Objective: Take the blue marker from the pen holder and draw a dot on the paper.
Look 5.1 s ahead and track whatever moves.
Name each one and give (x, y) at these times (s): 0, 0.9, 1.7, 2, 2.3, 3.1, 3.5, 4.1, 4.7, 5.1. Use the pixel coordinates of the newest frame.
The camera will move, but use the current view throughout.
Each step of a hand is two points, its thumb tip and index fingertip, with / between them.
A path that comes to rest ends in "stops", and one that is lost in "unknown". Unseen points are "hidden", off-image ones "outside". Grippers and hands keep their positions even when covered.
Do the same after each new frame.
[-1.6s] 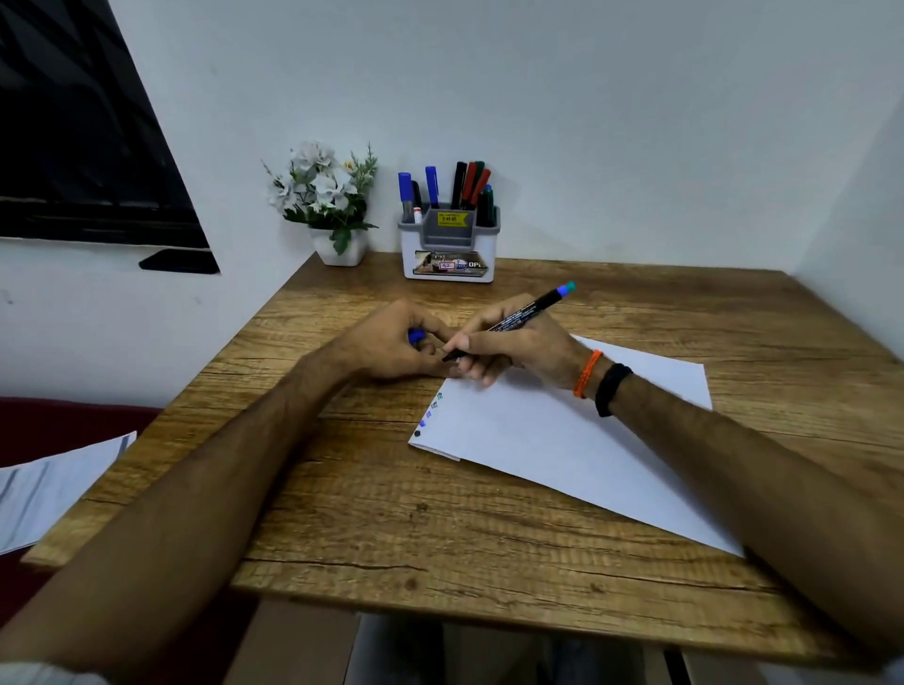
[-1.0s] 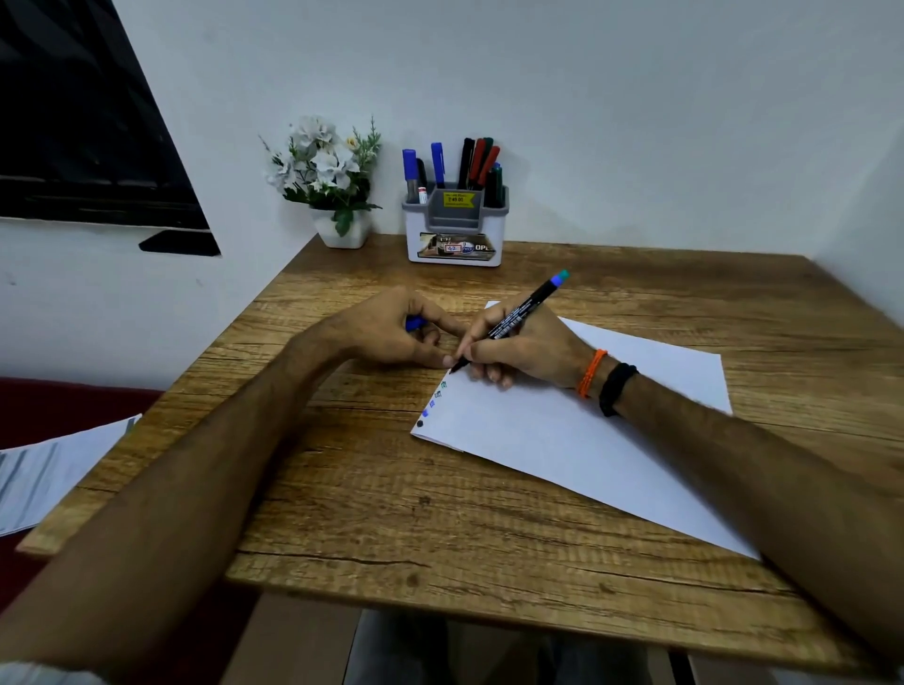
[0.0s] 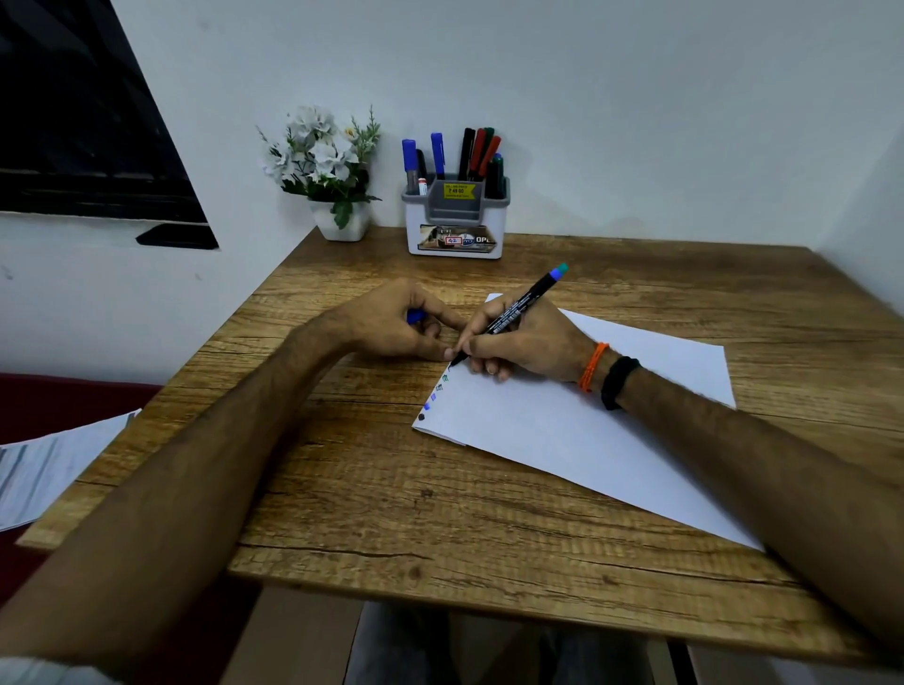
blue marker: (514, 311) (516, 311) (541, 276) (546, 269) (537, 273) (484, 281) (496, 286) (476, 259) (478, 125) (491, 128)
blue marker cap: (414, 316) (415, 317) (413, 288) (439, 290) (448, 286) (433, 277) (448, 283) (434, 236) (465, 63) (481, 75)
left hand: (451, 354)/(473, 326) (452, 354)/(471, 328) (435, 306)/(445, 273) (446, 299)/(463, 292) (455, 299)/(467, 283) (460, 270)/(464, 279) (468, 268)/(464, 290) (461, 245)/(450, 231) (486, 77)/(459, 64) (498, 89)/(480, 73)
right hand: (465, 344)/(461, 351) (466, 344)/(465, 352) (483, 287)/(484, 289) (504, 262)/(489, 270) (526, 265)/(489, 268) (501, 258)/(504, 285) (502, 263)/(523, 289) (494, 253)/(493, 274) (498, 209)/(518, 197) (496, 209)/(520, 182)

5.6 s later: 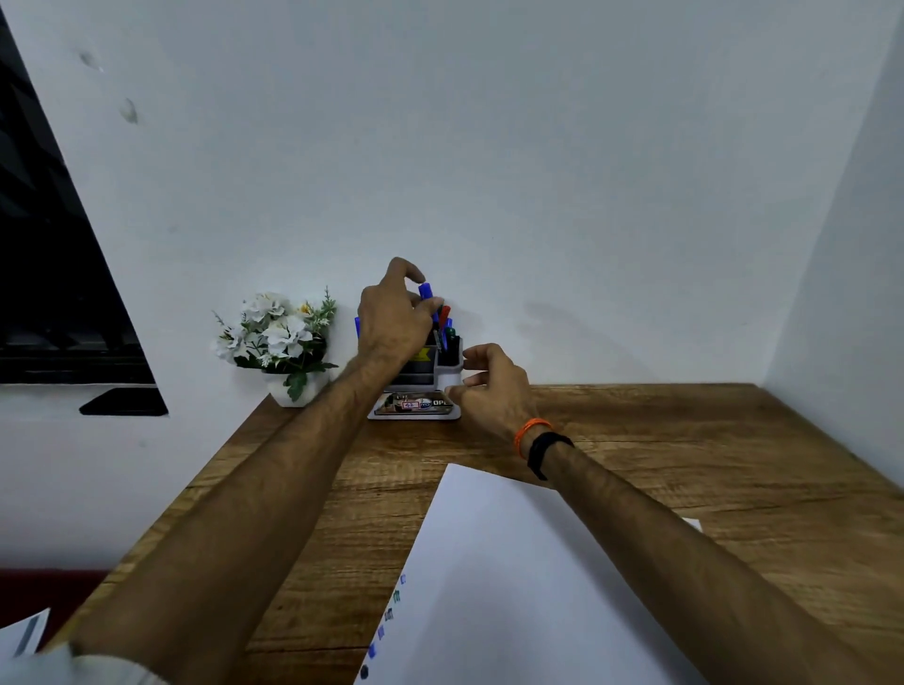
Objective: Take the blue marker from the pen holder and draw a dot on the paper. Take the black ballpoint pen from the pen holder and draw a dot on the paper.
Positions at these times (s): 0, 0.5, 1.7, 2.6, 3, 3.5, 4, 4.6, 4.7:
blue marker: (438, 323) (441, 345) stops
blue marker cap: (427, 295) (436, 325) stops
black pen: hidden hidden (416, 311) (422, 388) (461, 413) (473, 447) (473, 449) (496, 465) (486, 477)
black pen cap: hidden hidden (416, 282) (373, 391) (400, 427) (417, 463) (426, 469) (384, 487) (383, 494)
left hand: (441, 298)/(421, 281) (428, 337)/(433, 309) (419, 285)/(415, 274) (375, 396)/(370, 382) (423, 432)/(422, 409) (452, 461)/(449, 461) (456, 460)/(458, 473) (442, 507)/(438, 472) (438, 519)/(438, 482)
right hand: (447, 385)/(467, 350) (444, 389)/(464, 354) (447, 391)/(462, 350) (423, 389)/(411, 400) (442, 401)/(440, 415) (453, 440)/(459, 456) (450, 439)/(457, 460) (485, 458)/(437, 461) (472, 470)/(429, 484)

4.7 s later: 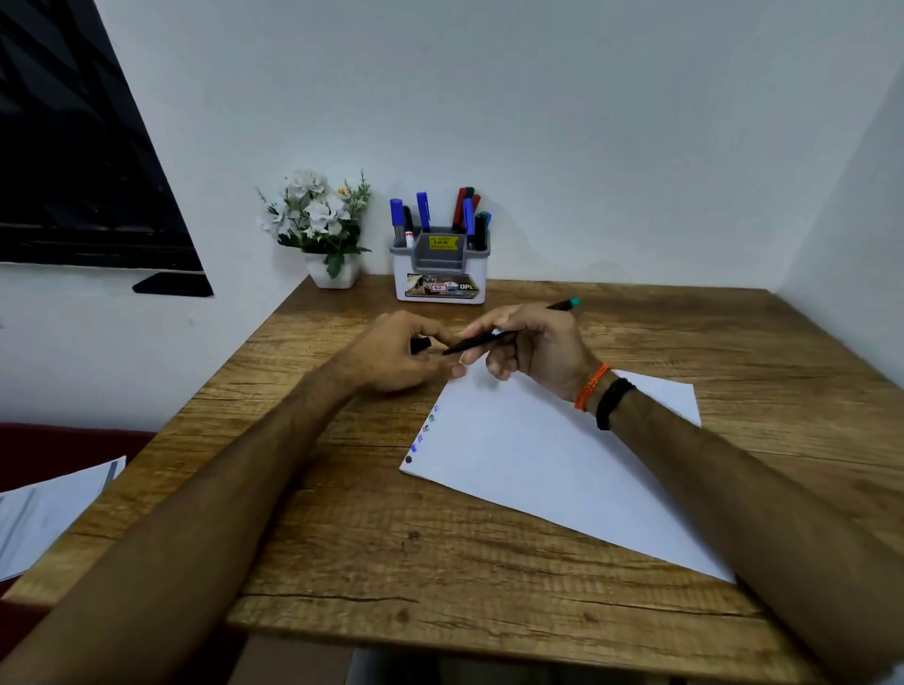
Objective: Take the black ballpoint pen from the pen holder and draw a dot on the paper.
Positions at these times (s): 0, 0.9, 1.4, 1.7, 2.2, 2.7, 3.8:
black pen: (511, 329) (497, 353) (495, 355) (495, 356) (495, 353) (496, 354) (517, 319)
left hand: (467, 367)/(466, 341) (442, 386)/(465, 356) (443, 386)/(462, 359) (446, 387)/(463, 363) (447, 387)/(468, 363) (443, 384)/(462, 362) (429, 337)/(440, 329)
right hand: (499, 323)/(461, 335) (457, 379)/(444, 389) (455, 380)/(444, 390) (456, 382)/(445, 392) (456, 379)/(447, 389) (458, 379)/(451, 391) (486, 311)/(472, 318)

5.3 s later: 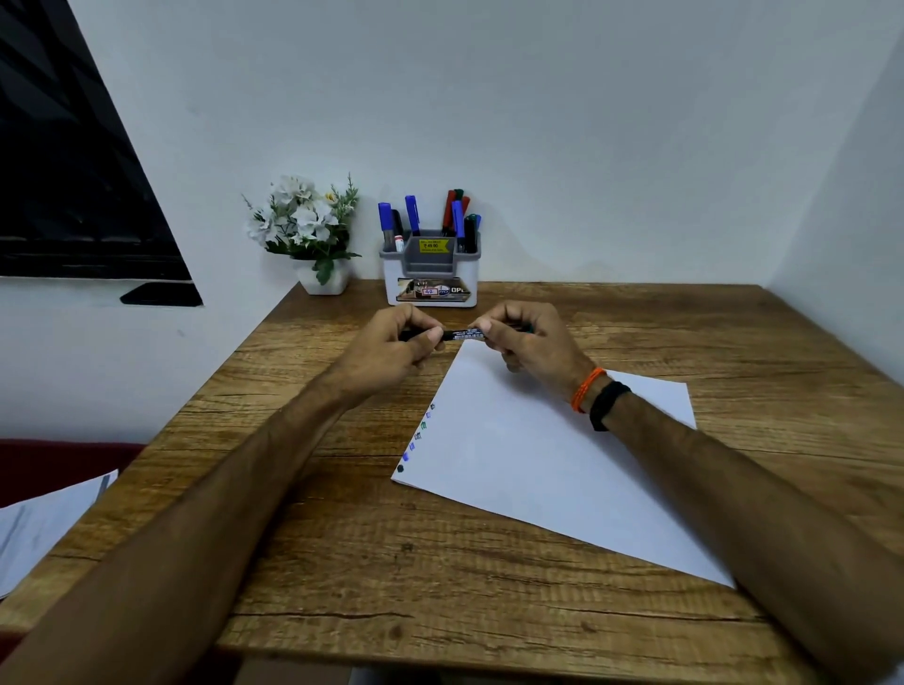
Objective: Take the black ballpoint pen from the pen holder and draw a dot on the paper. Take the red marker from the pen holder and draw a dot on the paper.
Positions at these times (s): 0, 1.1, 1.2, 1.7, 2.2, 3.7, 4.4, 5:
black pen: (466, 335) (428, 217) (431, 205) (453, 197) (457, 230) stops
black pen cap: (421, 335) (412, 173) (418, 161) (447, 163) (454, 213) stops
red marker: (448, 219) (448, 219) (448, 219) hidden hidden (449, 124) (502, 295) (495, 332)
red marker cap: (449, 205) (449, 205) (449, 205) hidden hidden (431, 89) (440, 230) (447, 349)
left hand: (436, 332)/(440, 333) (428, 185)/(408, 176) (435, 169)/(414, 158) (461, 174)/(442, 156) (449, 220)/(454, 196) (445, 76)/(428, 61) (465, 310)/(465, 301) (483, 337)/(484, 354)
right hand: (481, 321)/(480, 335) (481, 273)/(488, 267) (475, 267)/(486, 254) (466, 267)/(486, 238) (465, 266)/(481, 240) (459, 275)/(485, 238) (480, 288)/(480, 300) (470, 317)/(483, 346)

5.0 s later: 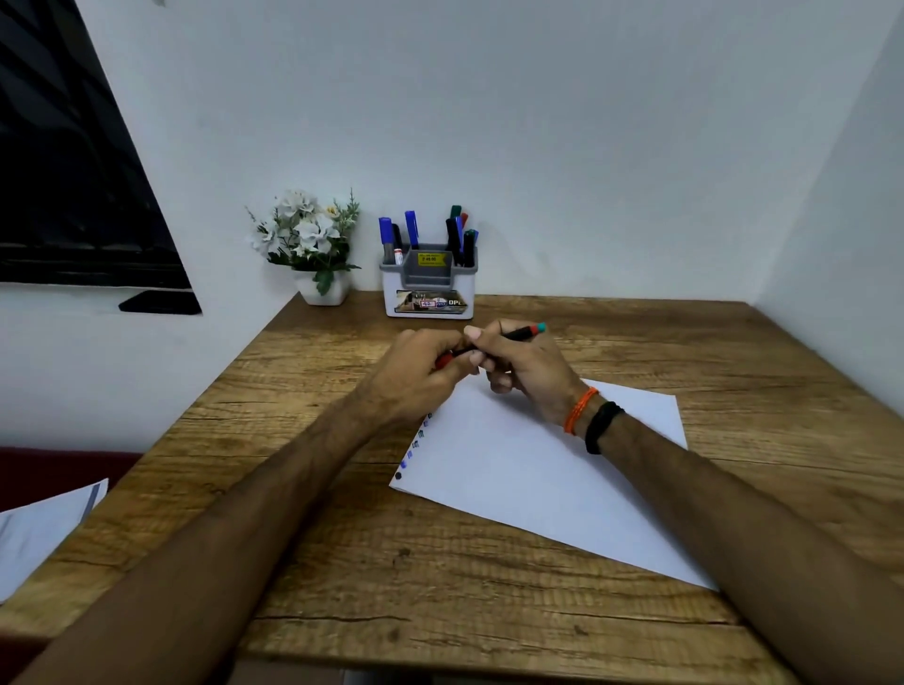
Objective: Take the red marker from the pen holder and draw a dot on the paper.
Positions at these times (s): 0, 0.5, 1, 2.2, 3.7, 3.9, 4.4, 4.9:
red marker: (492, 345) (494, 342) (505, 349) (488, 361) (488, 357) (489, 357) (489, 356) (508, 326)
red marker cap: (445, 360) (441, 359) (406, 361) (403, 365) (403, 365) (404, 365) (404, 365) (407, 344)
left hand: (480, 349)/(481, 365) (493, 349)/(495, 343) (452, 390)/(450, 366) (439, 396)/(445, 377) (438, 398)/(443, 381) (437, 397)/(443, 381) (436, 396)/(443, 380) (425, 350)/(426, 337)
right hand: (467, 330)/(479, 357) (476, 325)/(486, 347) (463, 351)/(469, 358) (447, 387)/(441, 393) (450, 386)/(447, 392) (450, 385)/(447, 392) (449, 384)/(448, 390) (462, 331)/(465, 332)

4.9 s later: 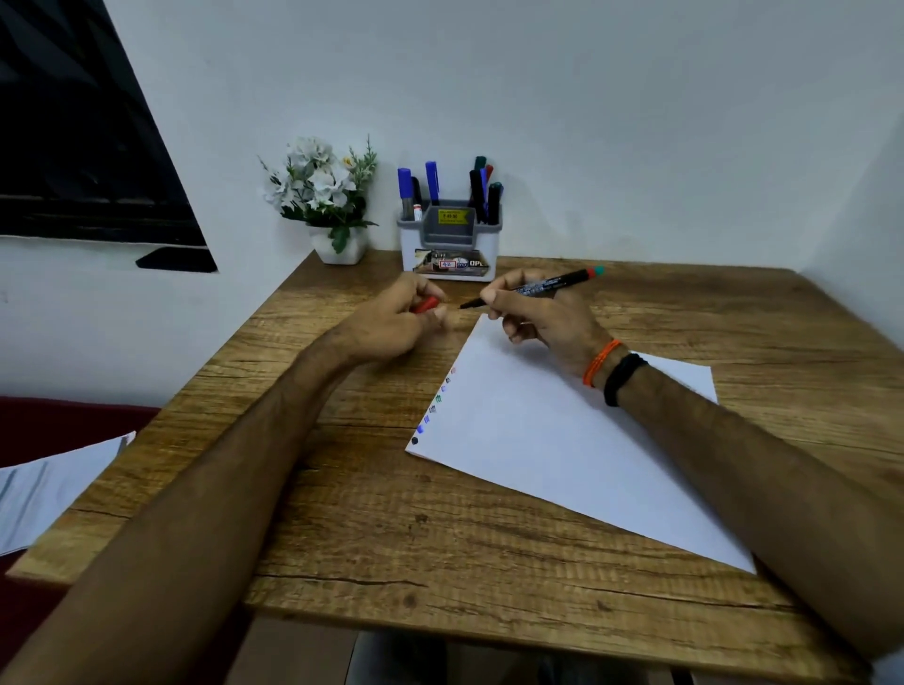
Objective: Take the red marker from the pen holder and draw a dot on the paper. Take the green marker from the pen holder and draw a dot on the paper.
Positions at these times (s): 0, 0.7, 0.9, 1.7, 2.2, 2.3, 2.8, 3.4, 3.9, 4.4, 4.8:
red marker: (535, 288) (508, 293) (492, 293) (488, 282) (446, 205) (447, 182) (473, 161) (480, 204) stops
red marker cap: (427, 305) hidden hidden (429, 285) (426, 161) (431, 137) (466, 121) (477, 189) stops
left hand: (445, 312)/(447, 298) (455, 308)/(458, 297) (458, 302)/(457, 297) (459, 282)/(457, 280) (439, 170)/(423, 156) (444, 144)/(426, 133) (479, 120)/(460, 107) (481, 194)/(477, 167) (460, 165)/(463, 140) (461, 168)/(485, 159) (461, 153)/(469, 137)
right hand: (485, 292)/(488, 293) (491, 282)/(489, 289) (500, 270)/(484, 282) (502, 275)/(496, 274) (492, 257)/(505, 250) (502, 249)/(514, 240) (490, 240)/(508, 219) (489, 245)/(507, 217) (492, 240)/(497, 215) (493, 249)/(495, 222) (488, 253)/(495, 222)

